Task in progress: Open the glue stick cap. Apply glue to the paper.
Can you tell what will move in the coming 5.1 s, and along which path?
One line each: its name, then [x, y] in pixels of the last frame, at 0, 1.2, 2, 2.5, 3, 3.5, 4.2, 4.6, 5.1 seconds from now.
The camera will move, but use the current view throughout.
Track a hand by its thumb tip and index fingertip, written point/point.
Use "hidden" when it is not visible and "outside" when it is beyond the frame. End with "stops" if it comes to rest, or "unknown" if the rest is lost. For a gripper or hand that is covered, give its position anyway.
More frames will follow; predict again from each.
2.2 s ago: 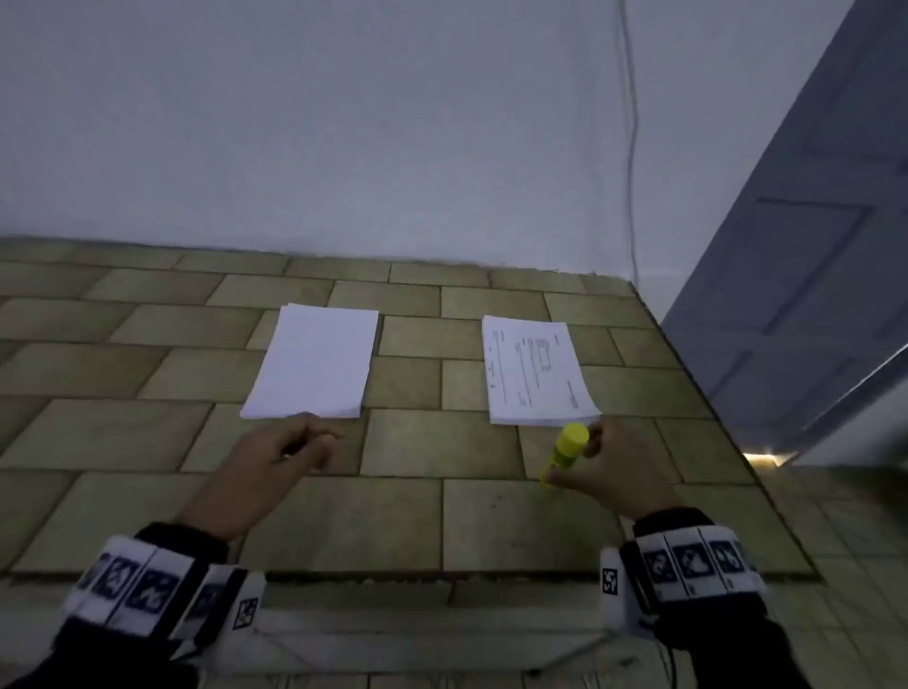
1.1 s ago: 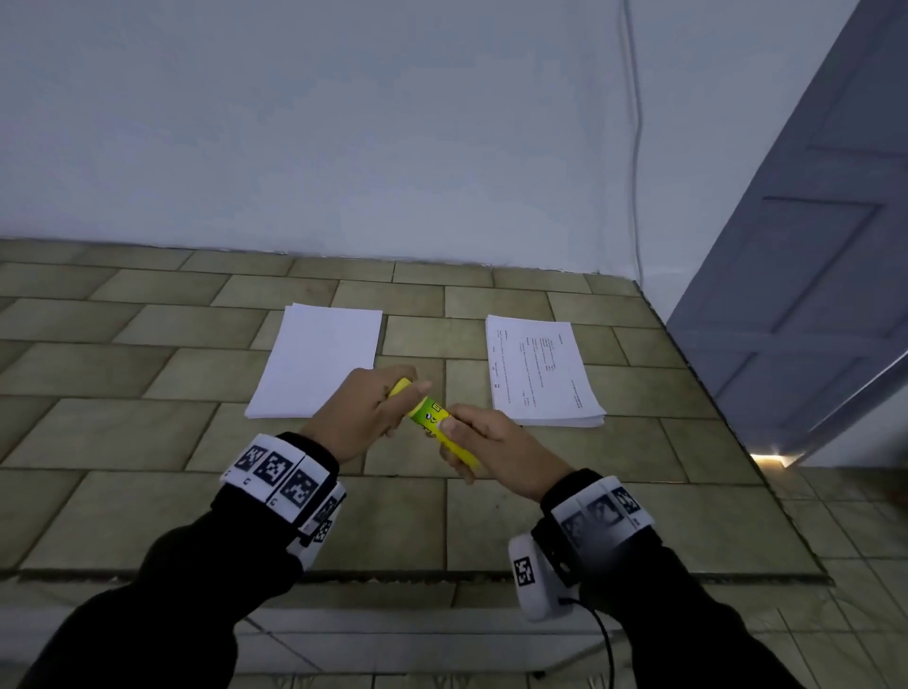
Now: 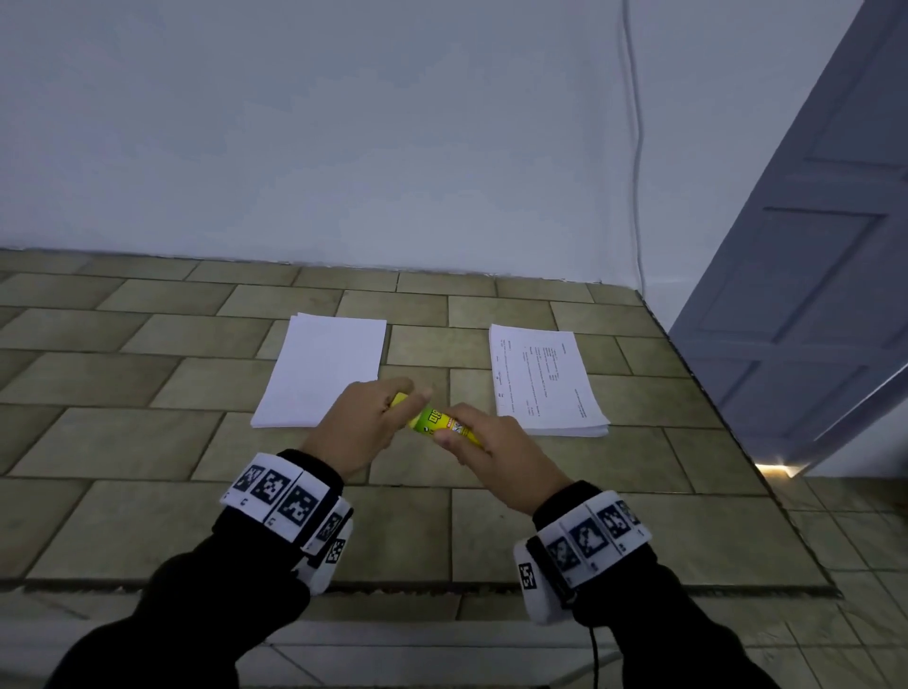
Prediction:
yellow glue stick: [443, 425] [449, 430] [447, 436] [443, 435] [474, 429] [493, 431] [449, 435] [441, 429] [443, 422]
yellow glue cap: [402, 402] [408, 410] [403, 415] [404, 412] [360, 377] [301, 475] [290, 488] stops
left hand: [431, 387]/[405, 420] [435, 391]/[413, 425] [434, 394]/[406, 431] [431, 395]/[413, 424] [383, 358]/[382, 384] [322, 471]/[288, 461] [448, 433]/[439, 415] [428, 426]/[429, 417] [429, 420]/[428, 407]
right hand: [433, 429]/[427, 428] [438, 434]/[438, 438] [433, 441]/[431, 435] [439, 435]/[431, 444] [477, 426]/[476, 447] [489, 446]/[482, 431] [449, 453]/[449, 430] [476, 439]/[465, 454] [477, 440]/[467, 446]

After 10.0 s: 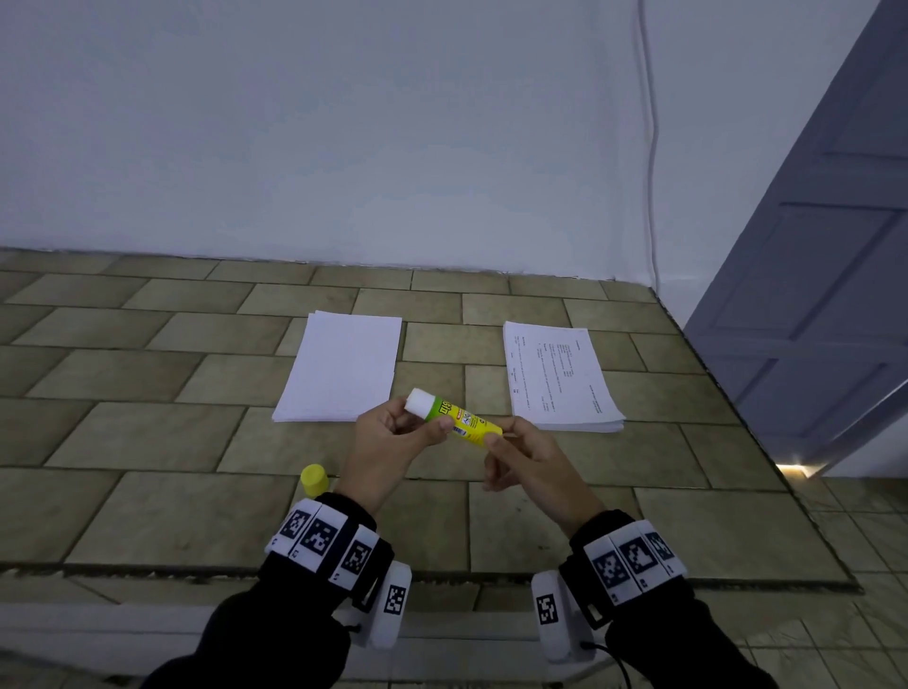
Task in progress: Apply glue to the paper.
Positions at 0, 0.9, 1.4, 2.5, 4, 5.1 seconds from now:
yellow glue stick: [455, 418] [472, 433] [517, 431] [584, 412] [409, 417] [492, 431]
blank white sheet: [340, 367] [340, 367] [340, 367] [465, 408] [460, 504] [460, 504]
left hand: [448, 421]/[443, 407] [479, 431]/[458, 420] [380, 390]/[333, 382] [428, 443]/[424, 393] [420, 489]/[393, 446] [419, 500]/[388, 442]
right hand: [485, 433]/[476, 432] [470, 447]/[469, 431] [517, 443]/[514, 434] [583, 425]/[579, 416] [394, 434]/[408, 431] [474, 448]/[488, 444]

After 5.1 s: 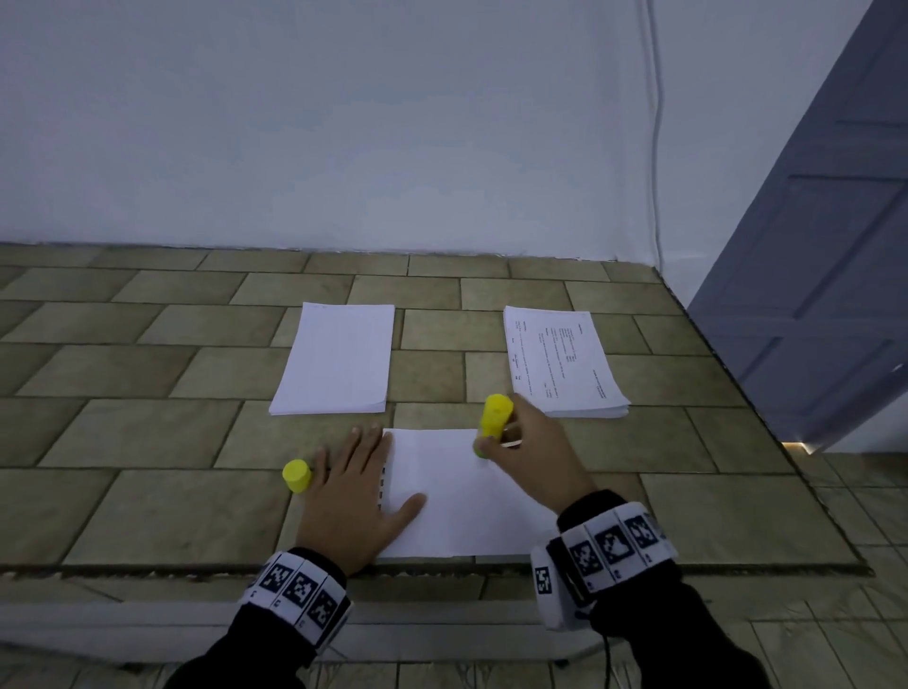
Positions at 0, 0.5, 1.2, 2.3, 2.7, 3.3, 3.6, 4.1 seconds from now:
yellow glue stick: [494, 420] [406, 450] [517, 452] [560, 490] [402, 500] [404, 418] [451, 462] [469, 453]
left hand: [421, 492]/[388, 433] [431, 505]/[395, 438] [394, 469]/[389, 445] [385, 472]/[389, 435] [390, 481]/[391, 444] [384, 475]/[389, 448] [425, 493]/[389, 434] [431, 499]/[390, 437]
right hand: [476, 438]/[490, 434] [396, 469]/[405, 456] [504, 469]/[513, 466] [542, 506]/[543, 492] [393, 520]/[400, 506] [404, 438]/[412, 435] [442, 481]/[449, 471] [462, 476]/[466, 466]

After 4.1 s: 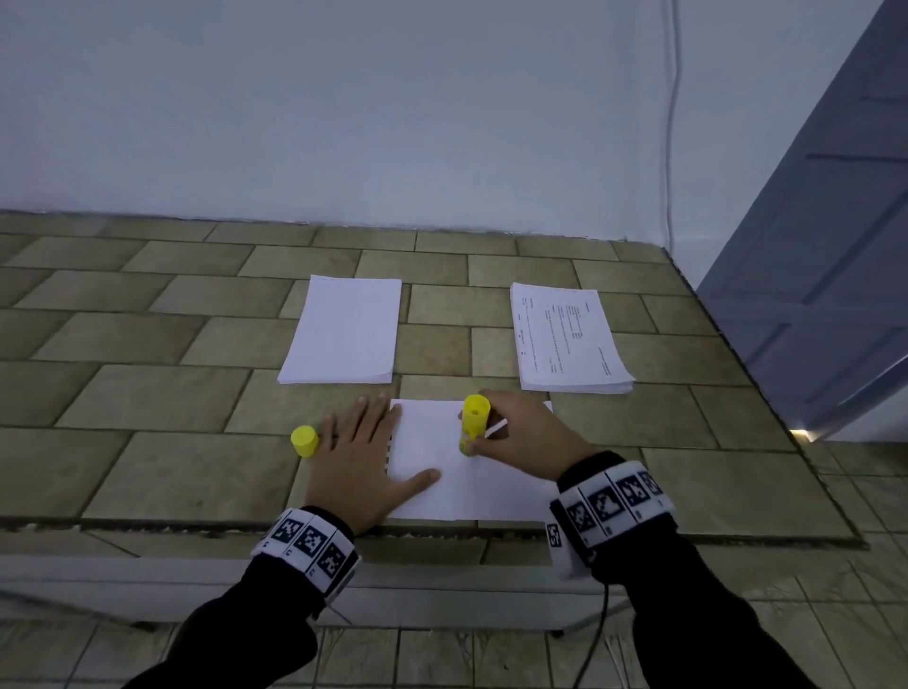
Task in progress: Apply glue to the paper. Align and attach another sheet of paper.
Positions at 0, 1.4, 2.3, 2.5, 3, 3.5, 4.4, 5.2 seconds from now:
yellow glue stick: [474, 422] [547, 378] [632, 381] stops
printed sheet: [567, 335] [567, 335] [567, 335] [567, 335] [568, 327] [566, 322] [463, 417] [474, 445]
left hand: [436, 466]/[396, 408] [425, 466]/[390, 410] [429, 465]/[396, 401] [431, 467]/[395, 402] [429, 461]/[386, 397] [425, 455]/[388, 396] [354, 368]/[375, 373] [403, 455]/[411, 418]
right hand: [467, 444]/[471, 435] [538, 396]/[543, 369] [617, 389]/[645, 378] [615, 395]/[639, 398] [534, 368]/[558, 357] [540, 351]/[575, 343] [523, 435]/[521, 401] [552, 470]/[545, 438]

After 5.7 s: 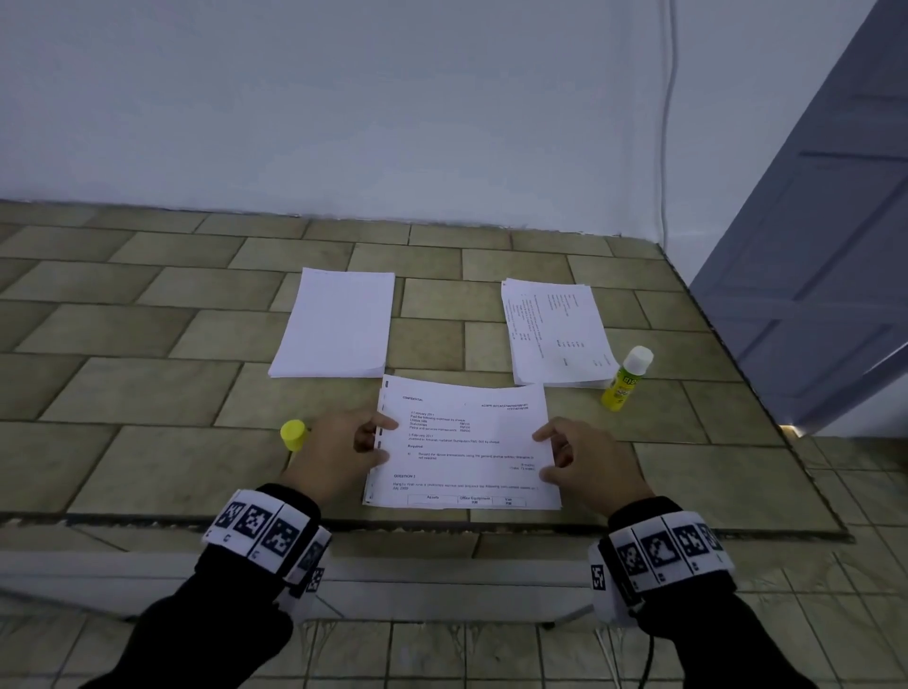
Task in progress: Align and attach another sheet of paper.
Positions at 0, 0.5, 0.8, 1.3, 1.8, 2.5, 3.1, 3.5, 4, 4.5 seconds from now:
printed sheet: [463, 445] [462, 445] [461, 446] [460, 447] [463, 453] [461, 454] [461, 454] [461, 454] [467, 455] [473, 427]
left hand: [384, 452]/[396, 425] [382, 456]/[391, 428] [382, 457]/[390, 429] [382, 460]/[389, 431] [411, 438]/[397, 398] [410, 442]/[399, 411] [405, 445]/[395, 418] [407, 440]/[389, 417] [421, 446]/[390, 397] [420, 445]/[393, 389]
right hand: [539, 468]/[534, 438] [538, 474]/[535, 442] [537, 474]/[533, 442] [537, 471]/[531, 440] [537, 463]/[530, 431] [495, 438]/[518, 397] [428, 435]/[441, 393] [534, 429]/[557, 402] [534, 413]/[522, 397] [553, 365]/[541, 371]

